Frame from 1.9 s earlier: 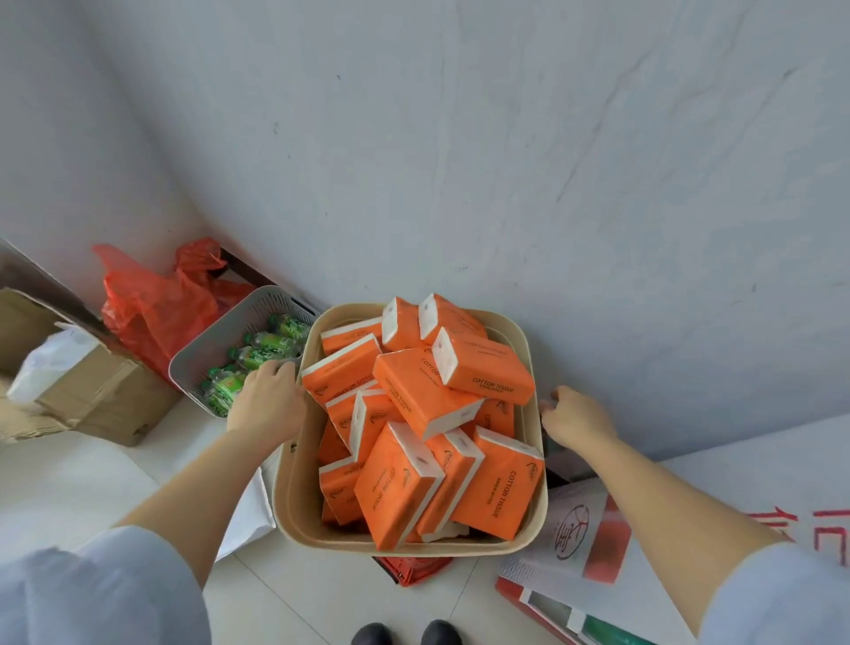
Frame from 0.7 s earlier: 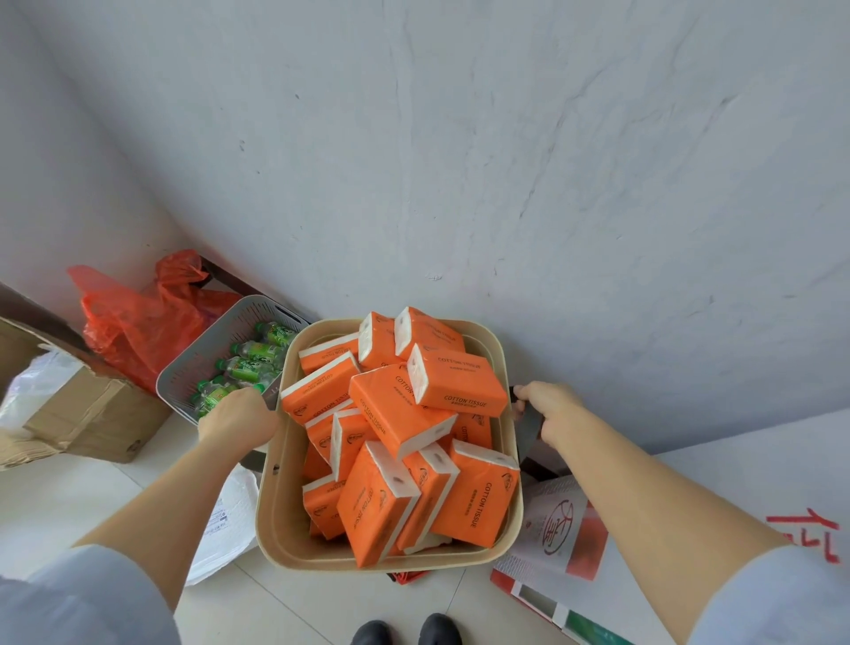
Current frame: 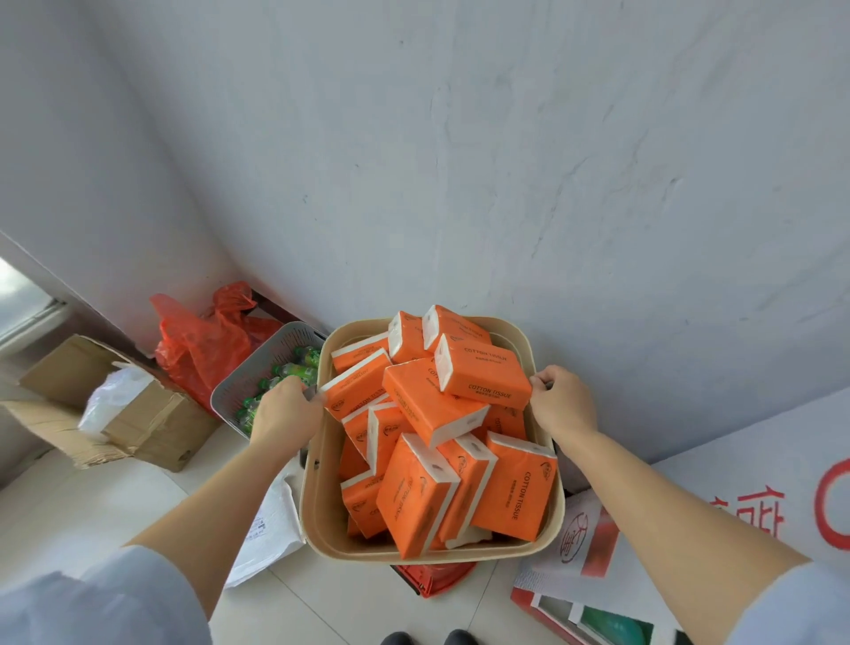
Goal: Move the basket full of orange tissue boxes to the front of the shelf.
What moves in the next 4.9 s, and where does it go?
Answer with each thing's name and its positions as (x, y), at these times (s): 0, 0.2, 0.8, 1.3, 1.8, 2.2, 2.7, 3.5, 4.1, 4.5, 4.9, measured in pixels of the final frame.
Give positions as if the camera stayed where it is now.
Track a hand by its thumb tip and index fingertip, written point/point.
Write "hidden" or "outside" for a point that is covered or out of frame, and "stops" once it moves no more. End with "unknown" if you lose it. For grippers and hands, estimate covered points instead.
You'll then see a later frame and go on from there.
beige plastic basket: (432, 442) (433, 458) outside outside hidden hidden hidden hidden hidden hidden hidden
orange tissue pack: (482, 371) (496, 378) outside outside hidden hidden hidden hidden hidden hidden hidden
orange tissue pack: (433, 402) (438, 411) outside outside hidden hidden hidden hidden hidden hidden hidden
orange tissue pack: (416, 495) (416, 517) outside outside hidden hidden hidden hidden hidden hidden hidden
orange tissue pack: (467, 487) (475, 506) outside outside hidden hidden hidden hidden hidden hidden hidden
orange tissue pack: (386, 434) (381, 446) outside outside hidden hidden hidden hidden hidden hidden hidden
left hand: (317, 388)/(309, 400) (303, 394)/(294, 403) outside outside unknown
right hand: (535, 378)/(530, 388) (558, 387)/(552, 401) outside outside unknown

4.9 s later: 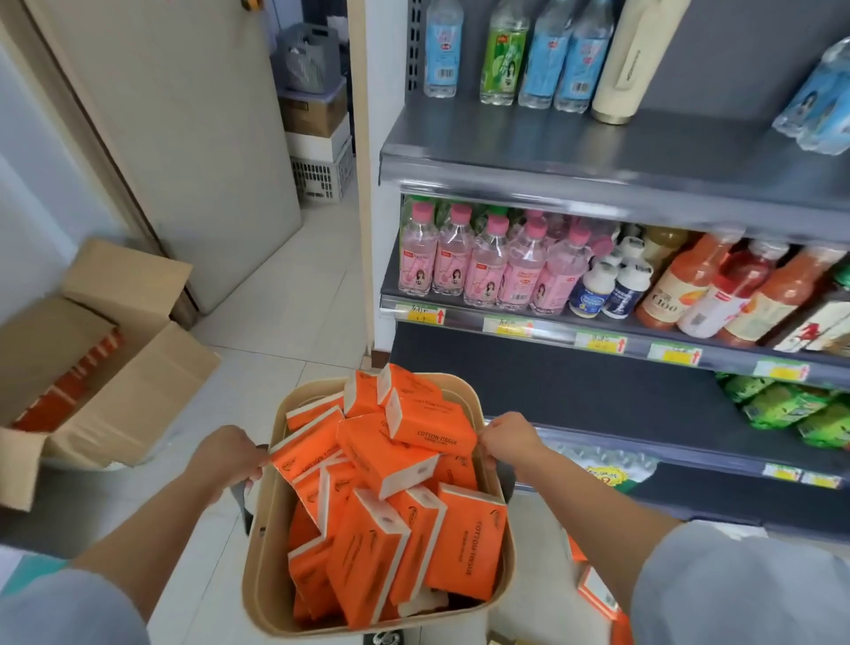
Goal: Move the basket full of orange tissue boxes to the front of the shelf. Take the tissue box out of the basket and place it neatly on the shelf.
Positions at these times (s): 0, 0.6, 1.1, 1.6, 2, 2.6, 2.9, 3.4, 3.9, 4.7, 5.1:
beige plastic basket: (380, 505) (365, 500) (370, 528) (370, 556) (373, 558) (377, 551) (389, 549) (387, 548) (381, 533) stops
orange tissue pack: (430, 422) (420, 395) (433, 418) (428, 465) (428, 481) (437, 496) (446, 503) (442, 502) (448, 506) (446, 504) (438, 505)
orange tissue pack: (386, 455) (386, 430) (410, 456) (408, 499) (410, 511) (419, 523) (427, 529) (423, 528) (428, 530) (432, 532) (432, 540)
orange tissue pack: (368, 557) (377, 531) (409, 554) (404, 582) (407, 584) (408, 584) (419, 587) (415, 587) (400, 565) stops
orange tissue pack: (418, 541) (425, 498) (456, 509) (446, 544) (443, 551) (446, 561) (456, 567) (451, 567) (445, 554) stops
orange tissue pack: (337, 491) (354, 461) (396, 492) (395, 531) (400, 538) (409, 553) (417, 559) stops
left hand: (254, 468)/(256, 473) (272, 461)/(277, 465) (308, 505)/(311, 511) (325, 540)/(329, 543) (340, 555)/(341, 550) (353, 556)/(358, 559) (363, 567)/(364, 566) (362, 558)/(360, 567) (400, 535)/(383, 538) (427, 529)/(404, 510) (433, 536)/(403, 514)
right hand: (491, 438)/(483, 447) (468, 403)/(465, 412) (473, 414)/(474, 421) (464, 461)/(465, 468) (459, 476)/(457, 483) (465, 494)/(464, 500) (472, 498)/(471, 505) (471, 500)/(467, 505) (481, 514)/(477, 508) (452, 505)/(446, 491) (449, 517)/(442, 484)

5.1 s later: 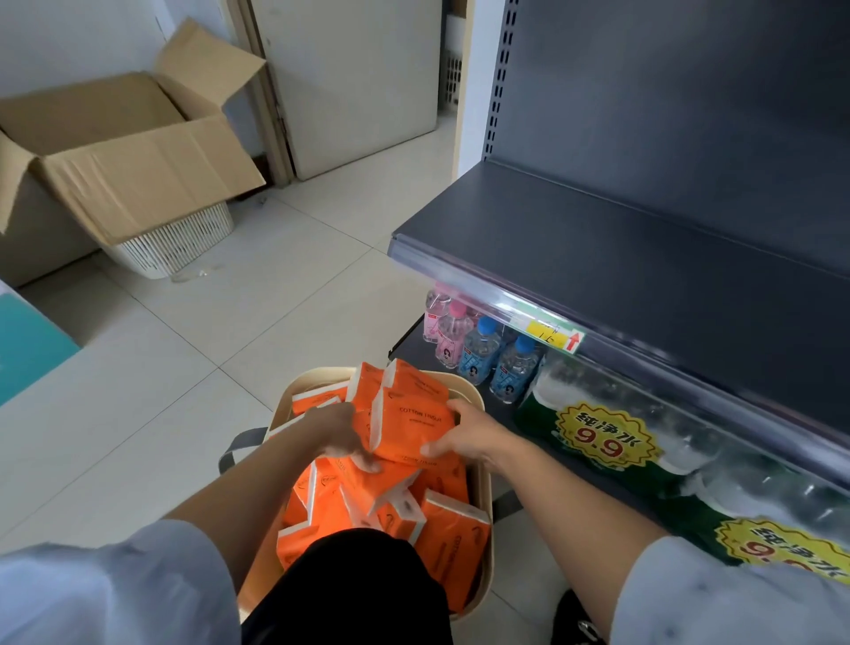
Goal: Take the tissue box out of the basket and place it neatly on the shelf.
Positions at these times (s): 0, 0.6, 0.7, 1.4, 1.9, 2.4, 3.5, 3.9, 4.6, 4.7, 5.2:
orange tissue pack: (412, 426) (420, 422) (420, 416) (532, 308) (608, 227) (594, 204) (612, 186) (613, 181) stops
orange tissue pack: (375, 476) (375, 468) (372, 465) (439, 337) (503, 275) (522, 237) (570, 225) (574, 220) (578, 221) (581, 220) (583, 212)
left hand: (380, 470)/(359, 419) (371, 438)/(377, 403) (367, 433)/(369, 410) (422, 335)/(403, 299) (486, 269)/(454, 230) (499, 235)/(490, 197) (548, 219)/(543, 184) (551, 216)/(549, 180) (554, 217)/(552, 181) (556, 217)/(556, 180) (556, 214)/(559, 175)
right hand: (421, 453)/(441, 405) (420, 447)/(448, 406) (425, 435)/(454, 397) (555, 323)/(575, 293) (631, 241)/(669, 210) (611, 214)/(641, 186) (651, 188)/(660, 159) (652, 184)/(659, 156) (648, 180)/(661, 149) (664, 174)/(656, 151) (656, 177)/(670, 150)

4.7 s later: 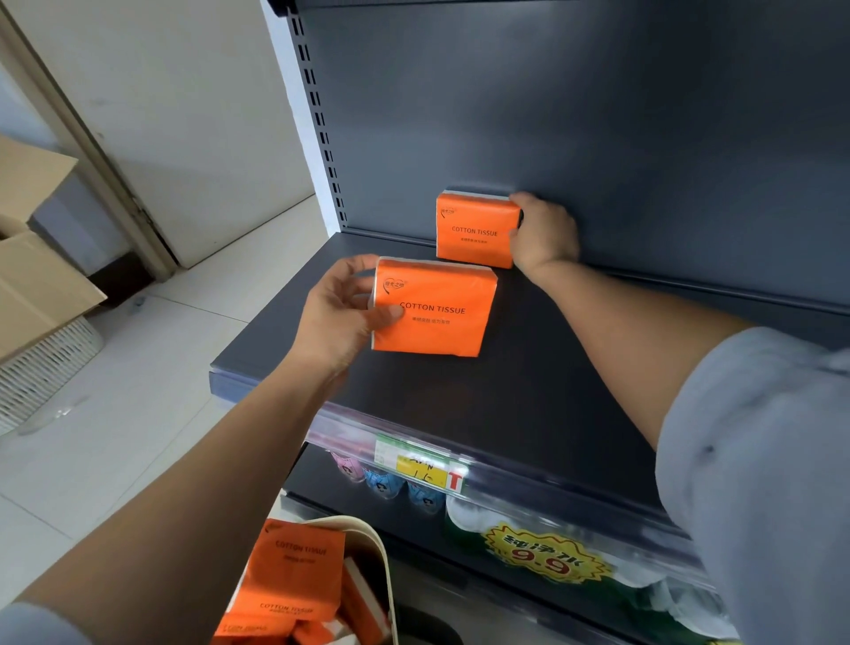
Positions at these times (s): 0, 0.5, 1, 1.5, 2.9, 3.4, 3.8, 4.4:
orange tissue pack: (477, 230) (477, 226) (478, 204) stops
orange tissue pack: (433, 307) (439, 291) (451, 277) (470, 248) (471, 238) stops
orange tissue pack: outside outside outside outside outside outside outside (232, 619)
left hand: (398, 312)/(385, 267) (405, 302)/(393, 255) (412, 285)/(407, 242) (380, 312)/(373, 263) (200, 548)/(212, 502) outside outside outside/(188, 592)
right hand: (529, 219)/(515, 193) (522, 223)/(528, 191) (475, 271)/(490, 235) (487, 238)/(495, 215) (313, 500)/(314, 485) outside outside (295, 642)/(307, 528)

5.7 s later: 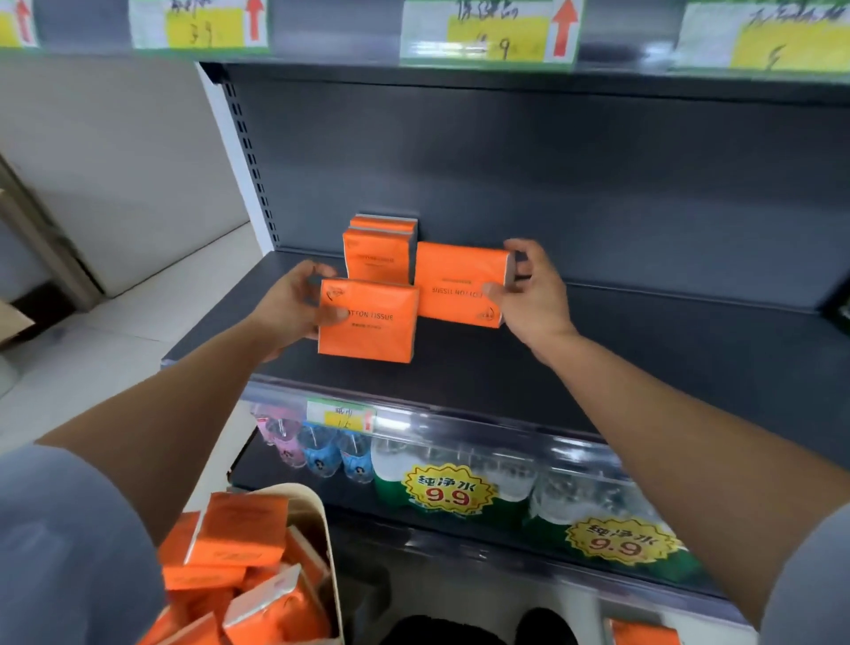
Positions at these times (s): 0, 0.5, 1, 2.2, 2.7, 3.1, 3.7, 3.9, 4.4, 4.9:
orange tissue pack: (368, 321) (365, 304) (366, 288) (370, 272) (374, 266) (370, 259) stops
orange tissue pack: (464, 285) (463, 283) (443, 299) (409, 314) (393, 312) (370, 305) (361, 285) stops
left hand: (345, 316)/(336, 281) (344, 305)/(333, 274) (341, 296)/(336, 261) (347, 275)/(345, 245) (351, 271)/(347, 236) (324, 271)/(329, 246) (340, 304)/(338, 287) (339, 302)/(334, 291) (262, 340)/(265, 312) (147, 541)/(169, 506)
right hand: (485, 286)/(500, 243) (485, 250)/(492, 226) (438, 287)/(437, 262) (431, 326)/(407, 274) (416, 316)/(412, 275) (393, 313)/(401, 287) (381, 285)/(404, 262) (380, 284)/(403, 265) (330, 323)/(341, 304) (226, 532)/(230, 511)

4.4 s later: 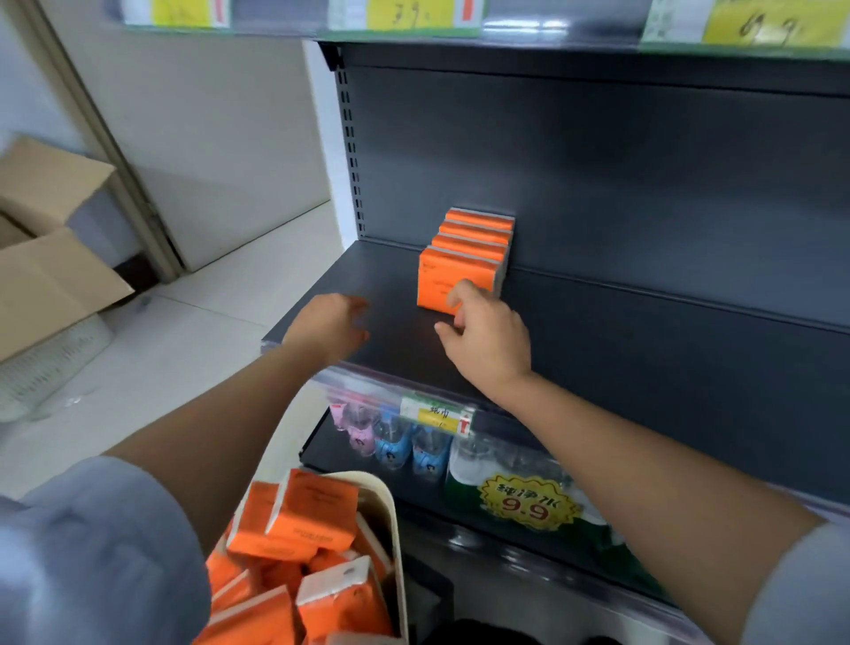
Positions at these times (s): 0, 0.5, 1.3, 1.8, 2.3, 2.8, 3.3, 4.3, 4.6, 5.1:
orange tissue pack: (343, 598) (343, 598) (346, 576) (360, 466) (400, 388) (439, 382) (396, 398) (448, 311) (447, 313) (452, 300)
orange tissue pack: (250, 622) (250, 622) (253, 636) (267, 507) (311, 422) (327, 420) (316, 460) (357, 419) (388, 392) (409, 375)
left hand: (362, 330)/(364, 302) (246, 514)/(264, 482) (266, 616)/(250, 585) (247, 490)/(260, 481) (272, 440)/(273, 404) (309, 413)/(323, 360) (348, 406)/(346, 387) (338, 400)/(349, 385) (357, 380)/(362, 354) (383, 359)/(387, 335)
right hand: (440, 320)/(452, 302) (325, 518)/(327, 497) (339, 571)/(331, 531) (361, 462)/(361, 401) (413, 392)/(421, 331) (442, 358)/(437, 318) (360, 395)/(378, 335) (479, 317)/(489, 291) (473, 317)/(487, 295) (476, 306)/(495, 287)

